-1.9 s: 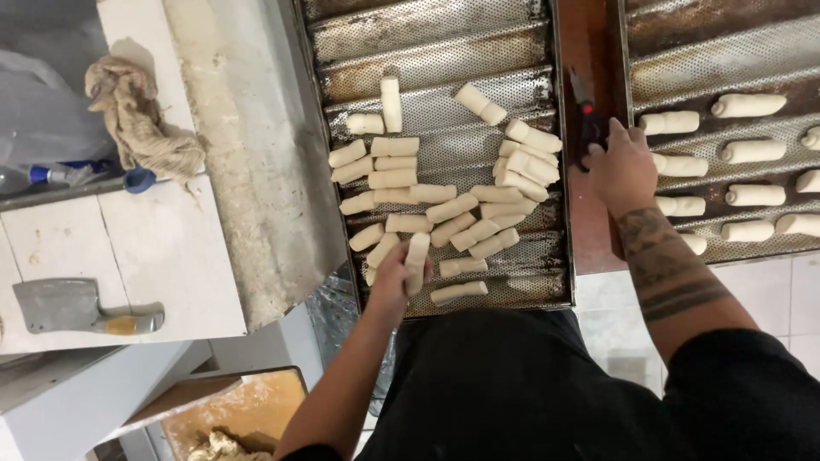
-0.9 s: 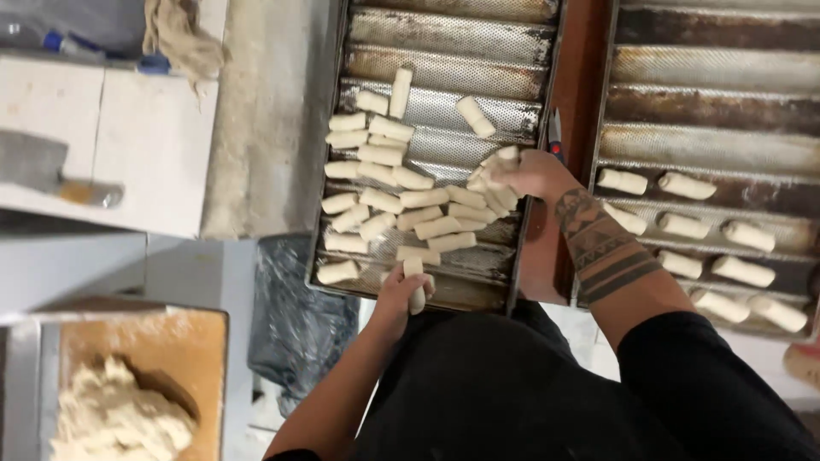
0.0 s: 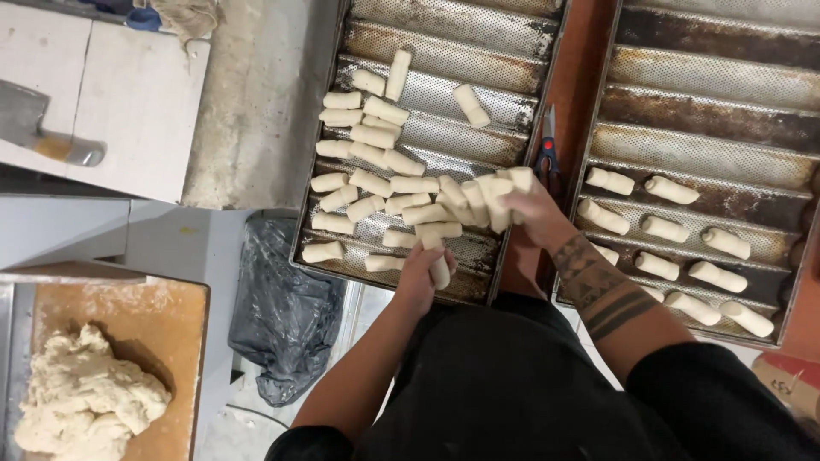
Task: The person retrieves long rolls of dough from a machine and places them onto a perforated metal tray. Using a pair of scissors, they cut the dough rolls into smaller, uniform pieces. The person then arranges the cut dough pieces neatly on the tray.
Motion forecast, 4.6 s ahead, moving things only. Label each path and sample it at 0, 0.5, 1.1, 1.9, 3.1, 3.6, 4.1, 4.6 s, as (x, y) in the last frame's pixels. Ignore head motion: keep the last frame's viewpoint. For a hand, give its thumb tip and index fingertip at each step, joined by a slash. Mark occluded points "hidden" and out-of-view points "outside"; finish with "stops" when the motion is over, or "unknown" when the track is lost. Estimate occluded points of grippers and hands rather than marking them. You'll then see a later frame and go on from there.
short dough roll: hidden hidden (629, 170) (621, 140) stops
short dough roll: hidden hidden hidden hidden (634, 227) (682, 147) (696, 151) (696, 151)
short dough roll: (436, 260) (503, 237) (577, 254) (629, 213) (618, 234) (641, 226) (615, 223) (620, 216)
left hand: (441, 248)/(445, 246) (489, 219)/(516, 208) (560, 255)/(583, 235) (626, 210)/(617, 209) (619, 238)/(612, 239) (630, 218)/(627, 221) (607, 221)/(606, 235) (619, 210)/(606, 218)
right hand: (493, 198)/(497, 175) (535, 219)/(540, 214) (635, 189)/(623, 166) (629, 230)/(625, 207) (648, 242)/(645, 220) (675, 162)/(686, 144) (655, 212)/(656, 181) (682, 237)/(691, 220)

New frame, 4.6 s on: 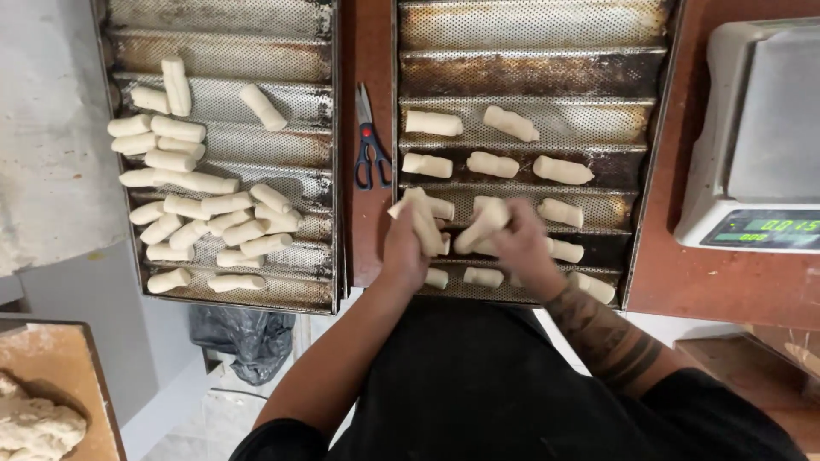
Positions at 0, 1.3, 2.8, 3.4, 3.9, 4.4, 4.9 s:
short dough roll: (482, 227) (591, 130) stops
short dough roll: (416, 220) (372, 231) (478, 90) (496, 80) (505, 79) stops
short dough roll: (263, 106) (263, 106) (263, 106) (256, 112) (398, 144) (558, 92) (596, 77)
left hand: (428, 208)/(435, 211) (374, 208)/(381, 215) (376, 197)/(374, 180) (264, 105)/(233, 105) (386, 151)/(392, 127) (423, 227)/(417, 197) (317, 287)/(314, 274)
right hand: (482, 234)/(493, 213) (430, 110)/(441, 67) (476, 117)/(482, 91) (520, 87)/(524, 84) (449, 148)/(432, 144) (553, 116)/(563, 91) (461, 168)/(461, 153)

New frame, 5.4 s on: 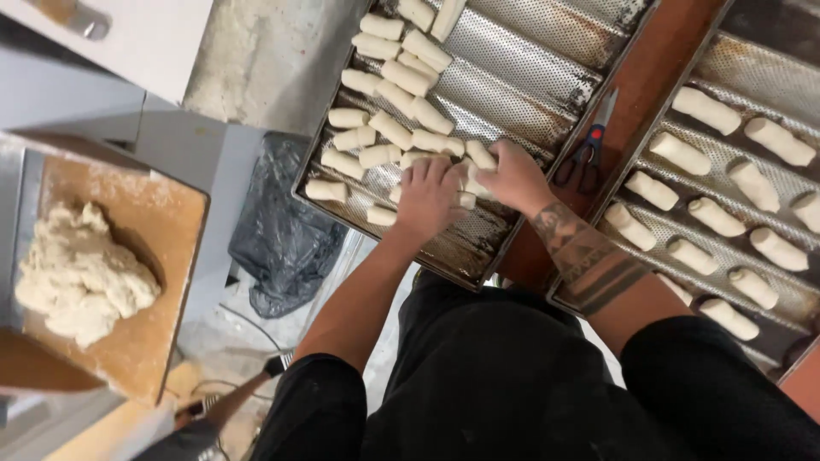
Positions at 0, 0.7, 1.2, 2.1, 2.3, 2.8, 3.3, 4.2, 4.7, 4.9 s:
short dough roll: hidden (566, 183) (621, 192) (678, 113) (734, 50) (740, 59) stops
short dough roll: hidden hidden hidden (600, 186) (613, 196) (650, 186) (814, 88) stops
short dough roll: hidden hidden hidden hidden hidden hidden hidden (750, 199) outside outside
short dough roll: hidden hidden hidden (568, 213) (576, 215) (605, 213) (621, 228) (622, 213) (657, 213) (668, 206)
short dough roll: hidden (465, 154) (569, 192) (561, 168) (574, 175) (607, 174) (625, 186) (633, 168) (670, 166) (669, 157)
left hand: (463, 215)/(459, 170) (466, 190)/(458, 154) (577, 208)/(576, 194) (582, 188)/(582, 169) (597, 198)/(596, 179) (620, 201)/(617, 183) (649, 214)/(632, 190) (618, 167)/(623, 183) (686, 162)/(671, 156) (688, 155)/(650, 145)
right hand: (473, 173)/(491, 152) (547, 198)/(550, 167) (621, 201)/(627, 184) (668, 128)/(684, 113) (725, 72)/(744, 53) (659, 193)/(653, 170) (791, 108)/(806, 87) (775, 194)/(787, 193) outside (795, 166)/(809, 142)

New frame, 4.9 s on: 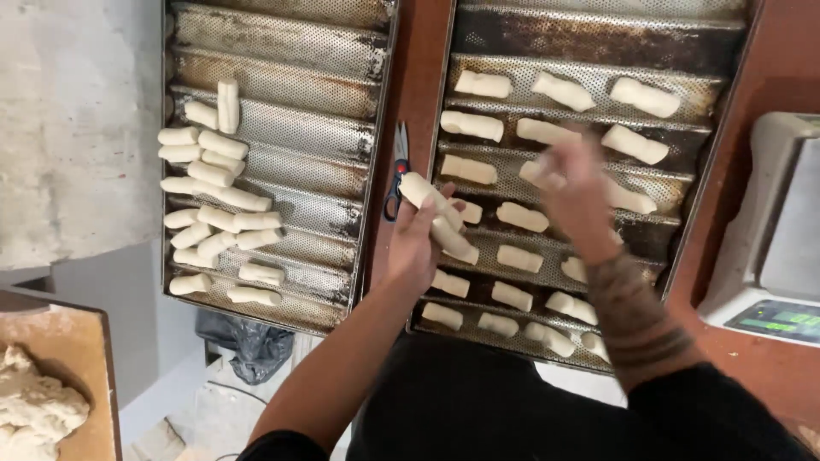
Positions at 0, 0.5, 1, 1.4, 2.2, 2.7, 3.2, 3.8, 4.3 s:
short dough roll: (451, 239) (473, 168) (475, 23) (486, 30) stops
short dough roll: (428, 200) (389, 209) (392, 218) (471, 152) (546, 39) (555, 42) (565, 44) stops
short dough roll: hidden hidden hidden hidden hidden (249, 230) (281, 227) (527, 190) (647, 49)
short dough roll: hidden hidden hidden hidden hidden hidden (221, 229) (261, 234) (337, 271)
left hand: (428, 200)/(418, 188) (386, 206)/(384, 204) (396, 220)/(397, 209) (443, 221)/(438, 193) (317, 285)/(318, 277) (238, 261)/(224, 217) (230, 247)/(216, 219) (268, 259)/(266, 229) (352, 297)/(355, 270)
right hand: (540, 178)/(548, 151) (466, 178)/(476, 149) (463, 61)/(475, 37) (478, 164)/(479, 145) (521, 74)/(548, 41) (272, 239)/(274, 215) (277, 238)/(299, 224) (520, 198)/(525, 188) (658, 59)/(655, 41)

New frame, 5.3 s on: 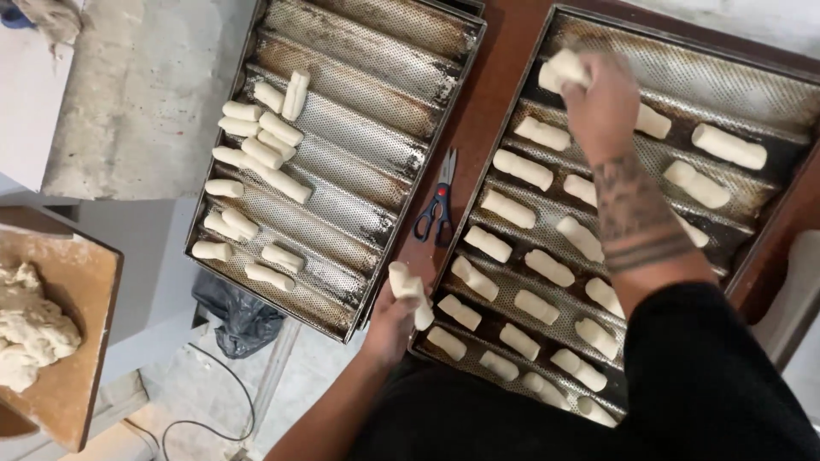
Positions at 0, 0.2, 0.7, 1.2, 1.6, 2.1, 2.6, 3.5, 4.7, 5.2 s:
short dough roll: (564, 69) (568, 34) (575, 36) (572, 39) (573, 34) (588, 35) (588, 35) (588, 35) hidden hidden
short dough roll: (419, 305) (412, 302) (437, 267) (407, 298) (405, 295) (454, 221) (666, 54) (671, 66) hidden hidden
short dough roll: (401, 280) (392, 281) (417, 243) (385, 280) (383, 279) (430, 222) (422, 271) (704, 108) hidden hidden
left hand: (422, 302)/(416, 281) (414, 302)/(406, 278) (436, 260)/(429, 235) (404, 290)/(399, 276) (400, 287)/(396, 273) (438, 229)/(436, 218) (428, 270)/(428, 265) (450, 288)/(450, 267) (278, 299)/(272, 289) (249, 272)/(258, 257)
right hand: (560, 81)/(575, 68) (567, 45)/(581, 33) (519, 144)/(520, 135) (600, 42)/(588, 37) (588, 43)/(587, 37) (452, 228)/(452, 213) (657, 72)/(679, 47) (703, 125)/(714, 107) (372, 289)/(379, 274) (293, 204)/(307, 189)

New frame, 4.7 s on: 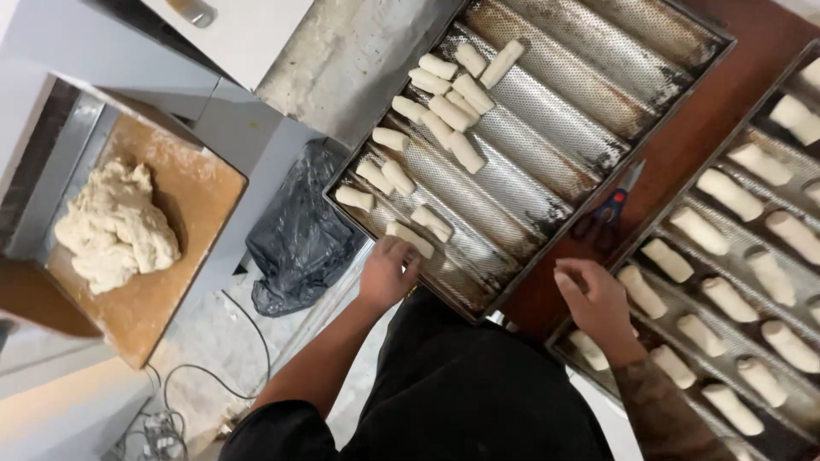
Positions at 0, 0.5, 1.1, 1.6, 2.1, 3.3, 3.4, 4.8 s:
short dough roll: (466, 152) (463, 155) (455, 283) stops
short dough roll: (410, 238) (407, 237) (409, 236) (404, 254) (379, 226) (339, 187) stops
short dough roll: (432, 223) (431, 230) (417, 230) (410, 246) (383, 228) hidden hidden (421, 208)
short dough roll: (374, 177) (374, 177) (374, 177) (374, 177) (374, 177) (374, 177) (374, 177) (358, 165)
left hand: (420, 263)/(416, 251) (403, 229)/(419, 215) (396, 239)/(414, 221) (399, 257)/(409, 248) (377, 229)/(384, 222) (339, 189)/(346, 178) (349, 191)/(358, 185) (352, 162)/(356, 155)
right hand: (556, 274)/(557, 261) (457, 172)/(476, 161) (457, 295)/(468, 280) (399, 263)/(410, 257) (399, 256)/(412, 240) (360, 200)/(365, 192) (363, 212)/(370, 205) (411, 218)/(422, 210)

